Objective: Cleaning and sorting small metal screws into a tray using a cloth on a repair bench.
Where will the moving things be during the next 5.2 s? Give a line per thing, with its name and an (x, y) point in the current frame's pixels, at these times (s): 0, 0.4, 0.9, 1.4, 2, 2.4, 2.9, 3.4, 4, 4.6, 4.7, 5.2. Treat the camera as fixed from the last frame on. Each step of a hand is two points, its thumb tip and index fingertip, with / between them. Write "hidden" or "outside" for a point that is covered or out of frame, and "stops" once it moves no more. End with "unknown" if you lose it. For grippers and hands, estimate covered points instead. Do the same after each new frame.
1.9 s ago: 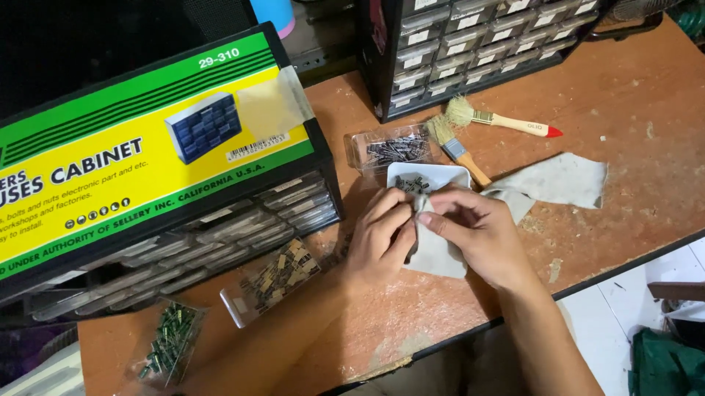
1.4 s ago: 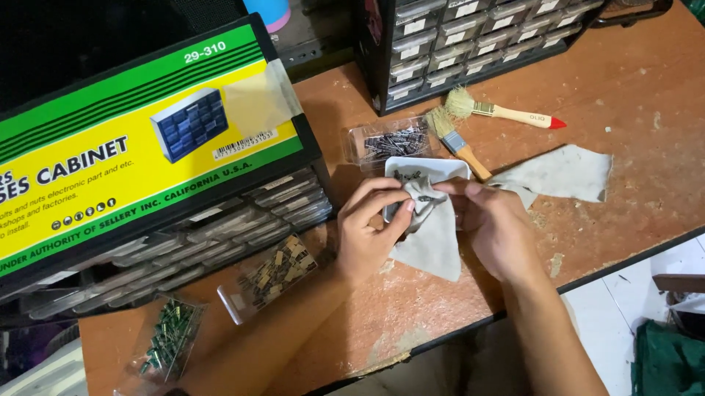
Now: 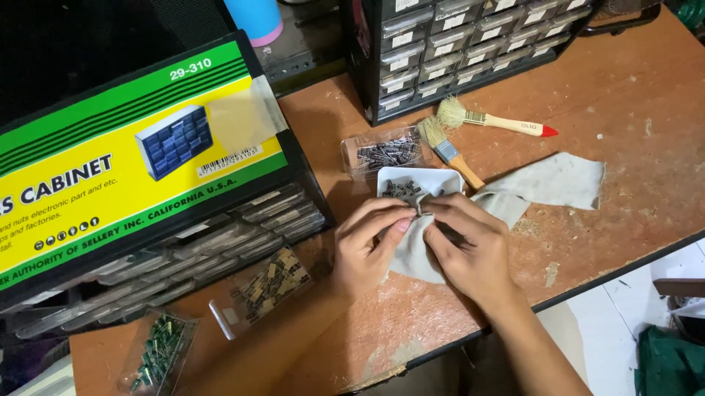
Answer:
light grey wiping cloth: (416, 247) (417, 241) (422, 241) (464, 241) (459, 228) (479, 242) (467, 273) (470, 251) (468, 247) (462, 246) stops
small dark metal part: hidden hidden hidden hidden hidden hidden hidden (429, 201) (421, 204) (415, 203) (413, 203) (433, 197)
left hand: (405, 215)/(412, 211) (397, 215)/(400, 206) (411, 216)/(408, 216) (394, 205)/(399, 198) (394, 204)/(405, 199) (423, 229)/(421, 224) (415, 228)/(415, 209) (414, 223)/(411, 190) (410, 219)/(415, 207) (403, 210)/(409, 201) (402, 211)/(406, 202) (387, 204)/(392, 191)
right hand: (424, 214)/(417, 217) (421, 216)/(422, 208) (430, 216)/(428, 209) (432, 220)/(435, 188) (435, 162)/(433, 160) (450, 193)/(447, 174) (431, 223)/(434, 214) (432, 209)/(428, 201) (431, 217)/(422, 206) (422, 211)/(419, 199) (422, 213)/(421, 200) (428, 204)/(436, 193)

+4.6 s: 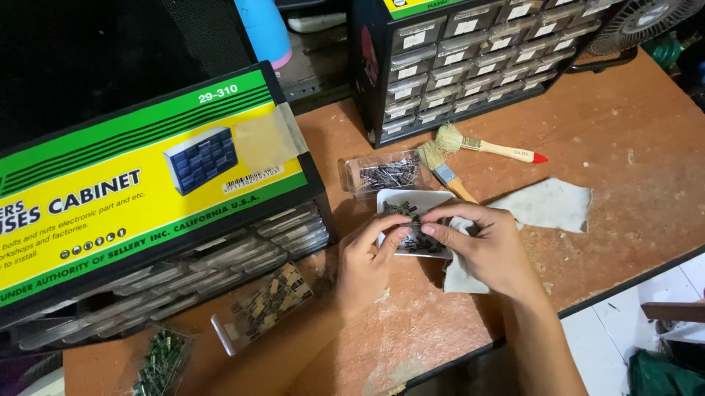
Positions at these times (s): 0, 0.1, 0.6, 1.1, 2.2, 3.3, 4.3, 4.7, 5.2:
light grey wiping cloth: (462, 264) (461, 264) (462, 263) (441, 248) (444, 268) stops
small dark metal part: (416, 222) (415, 222) (434, 216) (405, 221) stops
left hand: (406, 229)/(411, 220) (404, 229)/(408, 221) (389, 223)/(395, 210) (390, 221)/(394, 209) (396, 226)/(399, 217) (407, 229)/(411, 219) (404, 225)/(406, 215) (409, 231)/(412, 218) (408, 230)/(410, 220)
right hand: (424, 230)/(421, 218) (423, 232)/(422, 220) (429, 224)/(436, 213) (414, 230)/(414, 224) (415, 229)/(419, 216) (417, 235)/(416, 223) stops

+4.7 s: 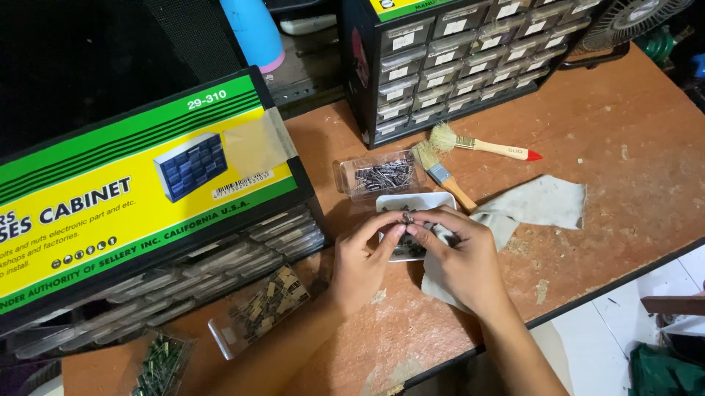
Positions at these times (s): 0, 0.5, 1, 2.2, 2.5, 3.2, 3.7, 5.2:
light grey wiping cloth: (438, 272) (439, 272) (443, 270) (433, 263) (436, 263) (450, 262) (432, 252) (426, 248)
small dark metal part: (407, 219) (405, 222) (408, 220) (410, 226) (418, 237) (420, 236) (413, 228) (406, 223)
left hand: (403, 232)/(406, 218) (403, 230)/(405, 220) (408, 231)/(408, 217) (407, 232)/(408, 224) (413, 243)/(415, 234) (412, 240)/(415, 232) (410, 236)/(409, 223) (401, 228)/(401, 223)
right hand: (410, 230)/(408, 219) (405, 236)/(410, 222) (414, 228)/(414, 218) (425, 224)/(429, 206) (432, 224)/(444, 203) (457, 224)/(453, 226) (432, 232)/(418, 220) (421, 233)/(420, 217)

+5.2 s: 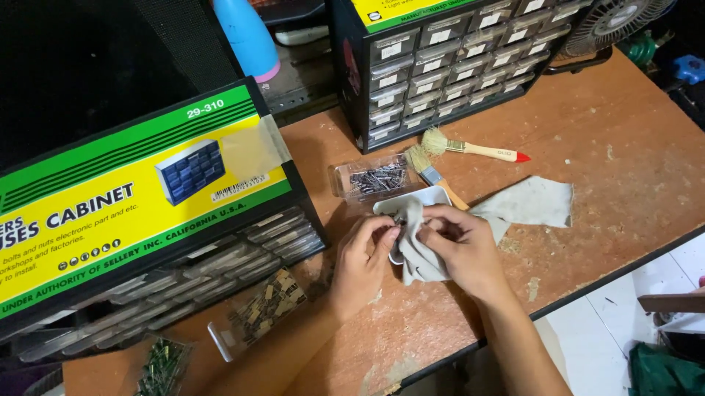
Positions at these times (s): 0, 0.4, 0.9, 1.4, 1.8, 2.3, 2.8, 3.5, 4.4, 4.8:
light grey wiping cloth: (419, 247) (415, 253) (414, 250) (411, 246) (428, 242) (421, 248) (431, 237) (413, 247) stops
right hand: (413, 233)/(412, 217) (403, 245)/(397, 230) (405, 233)/(404, 221) (398, 233)/(399, 225) (438, 221)/(435, 214) (415, 233)/(413, 221) (434, 202)/(431, 199) (404, 233)/(396, 216) (406, 229)/(401, 223) (412, 221)/(408, 220)

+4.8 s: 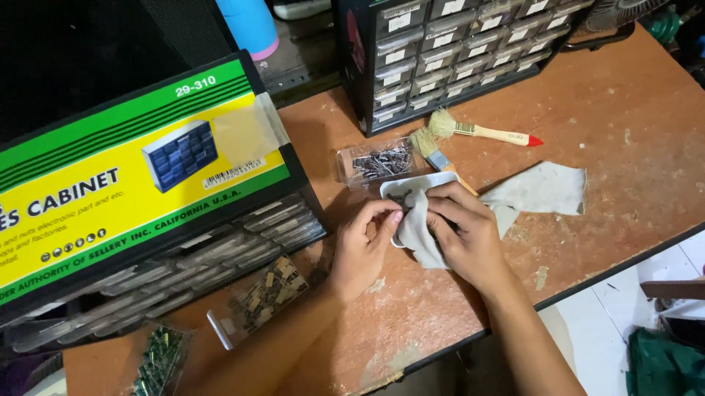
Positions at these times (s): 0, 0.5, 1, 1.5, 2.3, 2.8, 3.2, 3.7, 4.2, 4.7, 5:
light grey wiping cloth: (419, 231) (418, 235) (418, 236) (420, 237) (441, 224) (429, 232) (431, 210) (423, 231) (421, 238) stops
left hand: (397, 217)/(399, 211) (399, 215)/(402, 207) (403, 217)/(404, 207) (400, 224)/(407, 217) (394, 212)/(399, 204) (395, 216)/(401, 202) (389, 208)/(395, 188) (398, 217)/(388, 207) (402, 224)/(403, 220) (398, 216)/(397, 209) (404, 222)/(399, 216)
right hand: (418, 209)/(413, 207) (412, 215)/(416, 209) (413, 216)/(413, 217) (411, 222)/(412, 221) (450, 209)/(451, 199) (429, 213)/(429, 210) (435, 175)/(435, 168) (432, 217)/(426, 201) (418, 224)/(412, 217) (424, 213)/(412, 214) (416, 216)/(410, 214)

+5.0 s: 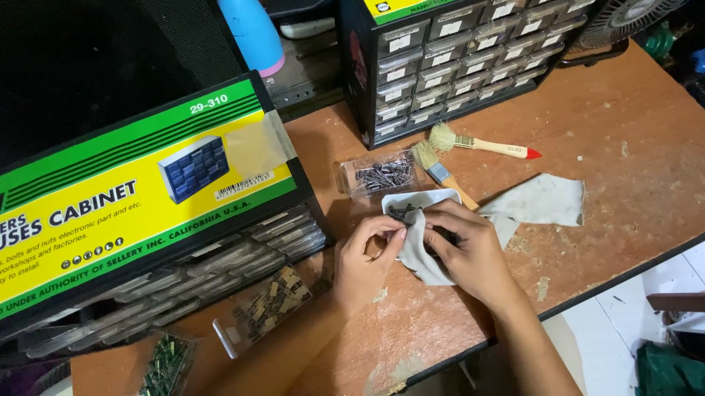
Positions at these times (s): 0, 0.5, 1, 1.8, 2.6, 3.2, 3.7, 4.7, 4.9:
light grey wiping cloth: (420, 249) (428, 251) (424, 257) (422, 252) (434, 258) (439, 247) (437, 262) stops
small dark metal part: (407, 225) (410, 231) (405, 227) (408, 226) (421, 220) hidden hidden hidden hidden
left hand: (405, 232)/(400, 226) (408, 233)/(406, 227) (404, 232)/(401, 225) (403, 232)/(406, 223) (394, 223)/(400, 219) (389, 224)/(393, 220) (385, 225)/(386, 219) (408, 237)/(412, 231) (398, 234)/(406, 226)
right hand: (417, 226)/(411, 224) (426, 233)/(412, 232) (414, 238)/(407, 227) (416, 233)/(413, 229) (426, 229)/(419, 208) (424, 188)/(426, 178) (400, 239)/(405, 214) (421, 231)/(413, 227) (418, 225)/(411, 216)

